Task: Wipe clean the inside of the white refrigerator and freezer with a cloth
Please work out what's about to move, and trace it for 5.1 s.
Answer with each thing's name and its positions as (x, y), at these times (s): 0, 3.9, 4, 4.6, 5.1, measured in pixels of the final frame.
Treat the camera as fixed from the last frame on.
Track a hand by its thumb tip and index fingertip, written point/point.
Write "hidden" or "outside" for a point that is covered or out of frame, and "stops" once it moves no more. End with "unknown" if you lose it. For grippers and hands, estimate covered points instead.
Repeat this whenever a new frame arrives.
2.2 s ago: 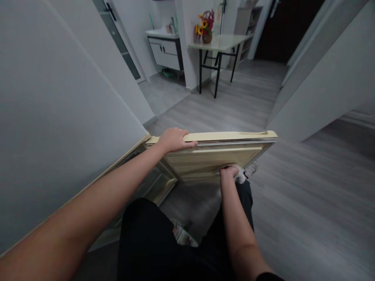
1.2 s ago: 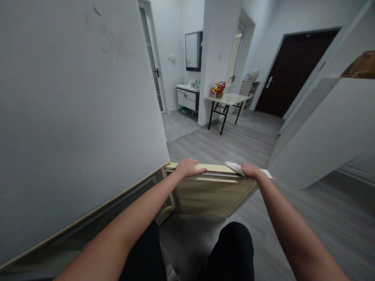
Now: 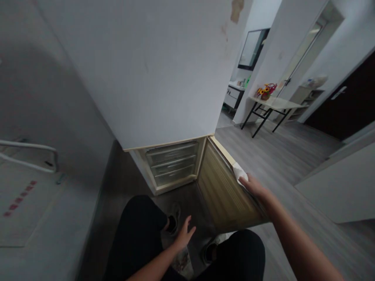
white cleaning cloth: (240, 173) (209, 204) (212, 201) (216, 204) (214, 201)
small white freezer door: (226, 189) (168, 175) stops
right hand: (239, 176)/(241, 176) (214, 197)/(214, 201) (218, 197)/(218, 203) stops

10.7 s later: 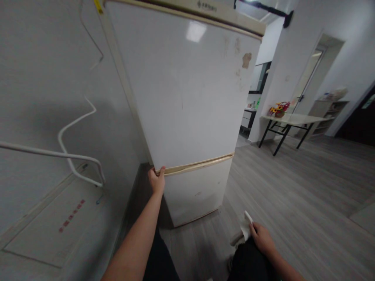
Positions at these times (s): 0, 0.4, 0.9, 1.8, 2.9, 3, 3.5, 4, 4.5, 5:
white cleaning cloth: (244, 229) (243, 229) (243, 229) (242, 234) (241, 239) (241, 242) (246, 244) (271, 257) (304, 273) (304, 272)
small white freezer door: (196, 192) (196, 192) (196, 192) (196, 192) (193, 194) (193, 194) (204, 223) (252, 229) stops
large white refrigerator door: (189, 94) (189, 94) (190, 95) (218, 105) (305, 133) stops
left hand: (164, 166)/(158, 169) (162, 163)/(155, 163) (159, 156)/(157, 155) (176, 214)/(177, 204) (164, 173)/(160, 177) (164, 172)/(160, 177) (189, 240)/(182, 237) outside outside/(223, 266) (276, 252)/(253, 206)
right hand: (249, 225)/(249, 231) (248, 225)/(248, 232) (248, 224)/(247, 230) (246, 236)/(245, 238) (246, 236)/(244, 241) (248, 238)/(247, 243) (251, 240)/(252, 248) unknown

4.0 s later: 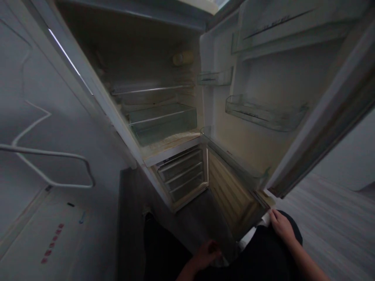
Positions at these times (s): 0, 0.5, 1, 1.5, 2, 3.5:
white cleaning cloth: (254, 209) (275, 210) (275, 209) (270, 215) (267, 208) (228, 200)
left hand: (222, 252)/(220, 246) (226, 246)/(221, 229) (253, 201)/(233, 175) (222, 240)/(220, 232) (215, 249)/(211, 246) (211, 227)/(213, 228)

